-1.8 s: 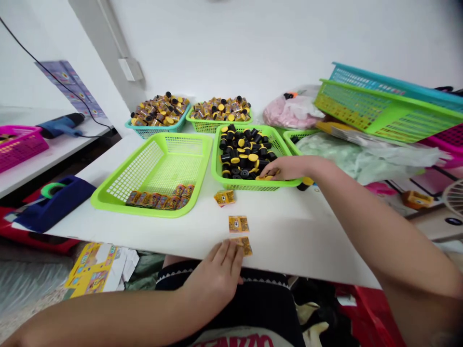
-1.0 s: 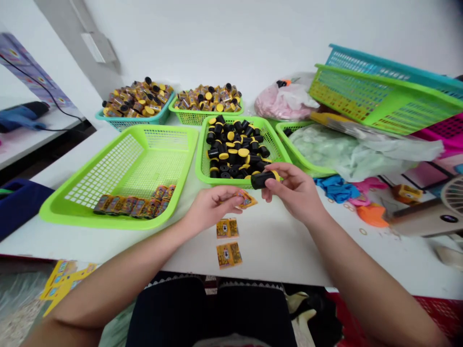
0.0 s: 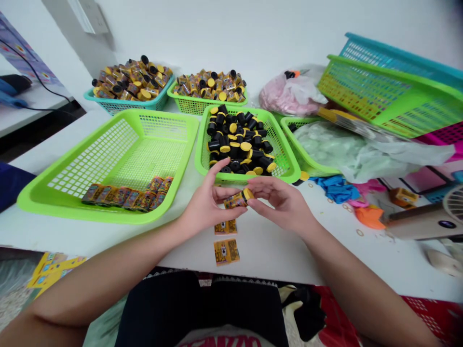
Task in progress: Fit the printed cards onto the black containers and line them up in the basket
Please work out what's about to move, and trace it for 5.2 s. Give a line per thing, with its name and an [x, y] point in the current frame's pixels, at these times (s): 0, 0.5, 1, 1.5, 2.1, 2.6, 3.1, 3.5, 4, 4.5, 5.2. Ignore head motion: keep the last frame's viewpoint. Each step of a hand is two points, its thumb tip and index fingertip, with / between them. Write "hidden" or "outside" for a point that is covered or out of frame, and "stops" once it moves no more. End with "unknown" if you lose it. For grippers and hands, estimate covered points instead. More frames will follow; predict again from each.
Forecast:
black container with yellow lid: [239, 198] [240, 198] [235, 197] [239, 200] [234, 198] [128, 158] [138, 175] [143, 184] stops
yellow printed card sleeve: [235, 200] [235, 199] [234, 199] [238, 203] [231, 203] [126, 159] [138, 176] [143, 184] stops
black container with yellow lid: hidden hidden hidden hidden hidden [268, 158] [287, 154] [278, 169] [289, 180] [265, 197] [243, 197]
yellow printed card sleeve: [226, 252] [226, 252] [226, 252] [226, 252] [226, 252] [226, 252] [226, 252] [226, 261] [248, 183] [239, 206] [234, 198]
left hand: [246, 210]/[231, 162] [247, 206]/[228, 165] [247, 207]/[218, 161] [252, 213]/[227, 166] [248, 214]/[236, 177] [143, 168]/[144, 164] unknown
right hand: [249, 204]/[246, 185] [251, 199]/[250, 188] [233, 215]/[233, 192] [241, 212]/[240, 196] [237, 215]/[234, 200] [260, 165]/[263, 158] [281, 156]/[289, 143] [273, 174]/[276, 161] [281, 183]/[285, 170] [276, 198]/[268, 185] [250, 199]/[250, 188]

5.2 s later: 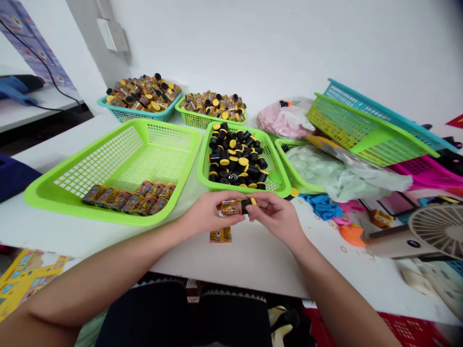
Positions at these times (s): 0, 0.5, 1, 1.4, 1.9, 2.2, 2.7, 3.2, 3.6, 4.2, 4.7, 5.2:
black container with yellow lid: [241, 206] [235, 211] [230, 201] [226, 205] [226, 208] [222, 209] [125, 169] [132, 180] [135, 185] stops
yellow printed card sleeve: [231, 207] [231, 211] [227, 202] [224, 208] [220, 210] [217, 212] [124, 171] [132, 181] [136, 184] stops
black container with yellow lid: hidden hidden hidden hidden hidden hidden [245, 162] [265, 175] [270, 180] [266, 185] [283, 185] [256, 196]
yellow printed card sleeve: [221, 234] [221, 234] [221, 234] [221, 234] [221, 234] [221, 234] [221, 234] [221, 234] [222, 227] [221, 228] [237, 211] [235, 201]
left hand: [245, 218]/[245, 201] [242, 219]/[242, 192] [242, 210]/[228, 173] [243, 217]/[233, 182] [239, 215]/[232, 181] [235, 215]/[228, 195] [134, 163]/[131, 167] [143, 178]/[138, 179] [234, 267]/[230, 231] [212, 245]/[222, 238] [239, 211]/[236, 213] [237, 199]/[238, 201]
right hand: [247, 209]/[246, 199] [243, 218]/[242, 204] [240, 213]/[241, 193] [232, 221]/[227, 205] [225, 219]/[224, 208] [222, 223]/[224, 208] [249, 172]/[243, 157] [262, 180]/[263, 168] [263, 184]/[261, 174] [258, 191]/[255, 180] [269, 189]/[276, 171] [254, 195]/[250, 190]

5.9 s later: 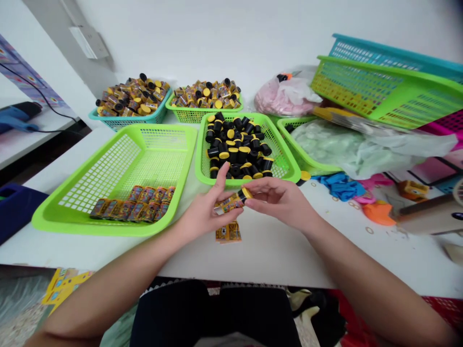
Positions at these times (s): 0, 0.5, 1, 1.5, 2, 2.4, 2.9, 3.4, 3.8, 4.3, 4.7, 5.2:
black container with yellow lid: [234, 200] [229, 200] [228, 226] [106, 183] [122, 187] [125, 193] stops
yellow printed card sleeve: [229, 203] [227, 202] [221, 230] [111, 184] [119, 190] [125, 194] stops
black container with yellow lid: hidden hidden hidden [232, 166] [257, 150] [284, 165] [279, 173] [263, 186] [258, 191] [245, 196] [243, 197] [241, 195]
yellow printed card sleeve: [228, 232] [228, 232] [228, 232] [228, 232] [228, 232] [227, 228] [245, 254] [241, 200] [243, 201] [236, 199] stops
left hand: [240, 212]/[226, 163] [240, 205]/[201, 159] [240, 247]/[232, 190] [124, 181]/[122, 177] [130, 187]/[132, 179] [251, 277]/[238, 234] [253, 261]/[259, 257] [242, 194]/[243, 200] [245, 201]/[250, 190] [248, 209]/[243, 169] [248, 208]/[239, 168] [241, 202]/[223, 162]
right hand: [246, 205]/[244, 191] [232, 220]/[226, 192] [232, 244]/[227, 234] [227, 171]/[229, 167] [249, 159]/[250, 145] [270, 172]/[279, 163] [266, 180]/[276, 171] [267, 183]/[261, 175] [257, 197]/[250, 183] [257, 203]/[250, 185] [254, 199]/[255, 186] [242, 237]/[245, 196]

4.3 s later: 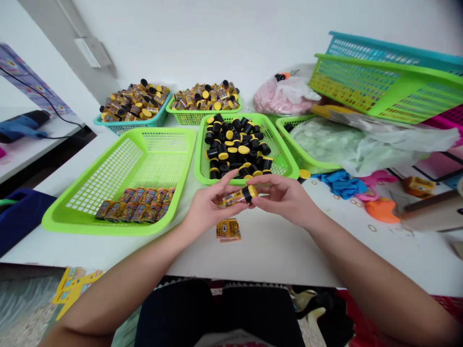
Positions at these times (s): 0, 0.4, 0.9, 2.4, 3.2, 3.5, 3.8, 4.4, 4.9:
black container with yellow lid: [242, 196] [238, 196] [238, 194] hidden hidden hidden hidden [116, 196] [116, 196]
yellow printed card sleeve: [234, 199] [233, 198] [235, 200] hidden hidden hidden hidden [116, 196] [116, 196]
black container with yellow lid: hidden hidden hidden [267, 152] [275, 166] [274, 166] [277, 170] [268, 187] [260, 189]
yellow printed card sleeve: [227, 228] [227, 228] [227, 228] [227, 228] [232, 261] [225, 230] [242, 221] [251, 197] [241, 196]
left hand: [246, 208]/[240, 169] [246, 207]/[237, 169] [238, 201]/[222, 163] [120, 184]/[132, 169] [224, 285]/[240, 268] [216, 248]/[236, 236] [238, 222]/[247, 220] [247, 198]/[254, 194] [255, 207]/[256, 185]
right hand: [254, 202]/[248, 184] [251, 198]/[252, 185] [240, 235]/[241, 195] [263, 159]/[266, 144] [271, 174]/[274, 152] [271, 174]/[272, 153] [283, 174]/[280, 157] [276, 179]/[271, 176] [267, 191]/[272, 189]

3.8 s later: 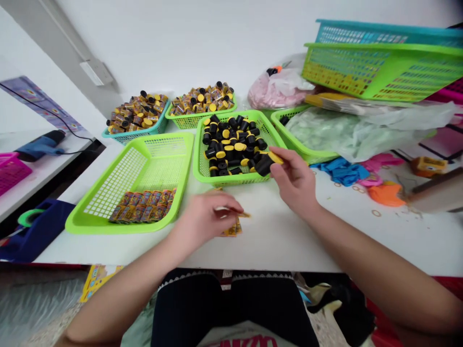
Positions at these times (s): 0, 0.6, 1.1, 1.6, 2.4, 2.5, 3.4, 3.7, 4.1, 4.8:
black container with yellow lid: [268, 163] [260, 180] [252, 181] [249, 186] [239, 196] [238, 197] [237, 196] [234, 196] [237, 201] [159, 170]
yellow printed card sleeve: [240, 214] [248, 191] [237, 191] [240, 192] [234, 200] [233, 201] [235, 200] [235, 203] [235, 206] [161, 173]
left hand: [235, 215]/[243, 212] [242, 192]/[250, 188] [250, 200]/[251, 179] [248, 197]/[249, 179] [248, 203]/[234, 162] [249, 206]/[236, 163] [250, 205]/[211, 166] [248, 204]/[211, 166] [249, 207]/[235, 168] [173, 163]/[169, 164]
right hand: [273, 166]/[270, 150] [267, 171]/[263, 169] [258, 183]/[264, 181] [255, 179]/[263, 183] [246, 199]/[252, 198] [249, 199]/[252, 197] [240, 208]/[236, 193] [240, 208]/[235, 196] [239, 209]/[237, 199] [237, 170]/[227, 167]

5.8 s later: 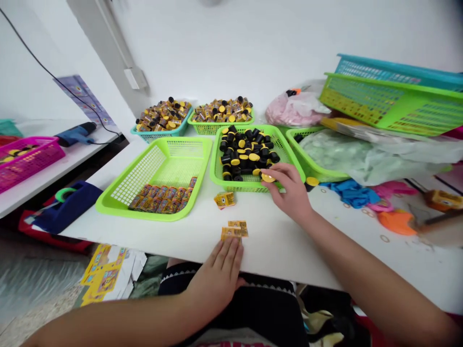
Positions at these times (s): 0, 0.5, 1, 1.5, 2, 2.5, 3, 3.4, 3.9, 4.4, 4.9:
black container with yellow lid: [268, 178] [272, 173] [262, 183] [253, 190] [247, 190] [246, 187] [239, 193] [222, 208] [174, 168] [183, 181] [184, 182]
yellow printed card sleeve: [231, 234] [252, 199] [252, 199] [244, 197] [241, 194] [245, 193] [238, 197] [221, 214] [175, 170] [183, 182] [184, 182]
black container with yellow lid: hidden hidden hidden hidden hidden hidden hidden hidden hidden [256, 163] [275, 175]
yellow printed card sleeve: hidden [232, 236] [232, 236] [232, 236] [232, 236] [232, 236] [232, 236] [232, 236] [232, 236] [232, 236] [229, 258]
left hand: [244, 282]/[243, 250] [257, 200]/[252, 198] [247, 195]/[240, 169] [256, 203]/[240, 167] [252, 203]/[246, 169] [255, 197]/[226, 159] [249, 201]/[243, 179] [237, 218]/[221, 179] [186, 166]/[184, 168] [190, 172]/[183, 157] [230, 286]/[239, 265]
right hand: [267, 180]/[259, 172] [275, 178]/[274, 161] [271, 178]/[262, 175] [258, 197]/[256, 182] [255, 198]/[255, 190] [251, 204]/[250, 185] [244, 208]/[240, 191] [230, 223]/[223, 214] [235, 182]/[240, 183] [252, 169]/[249, 160] [271, 183]/[279, 174]

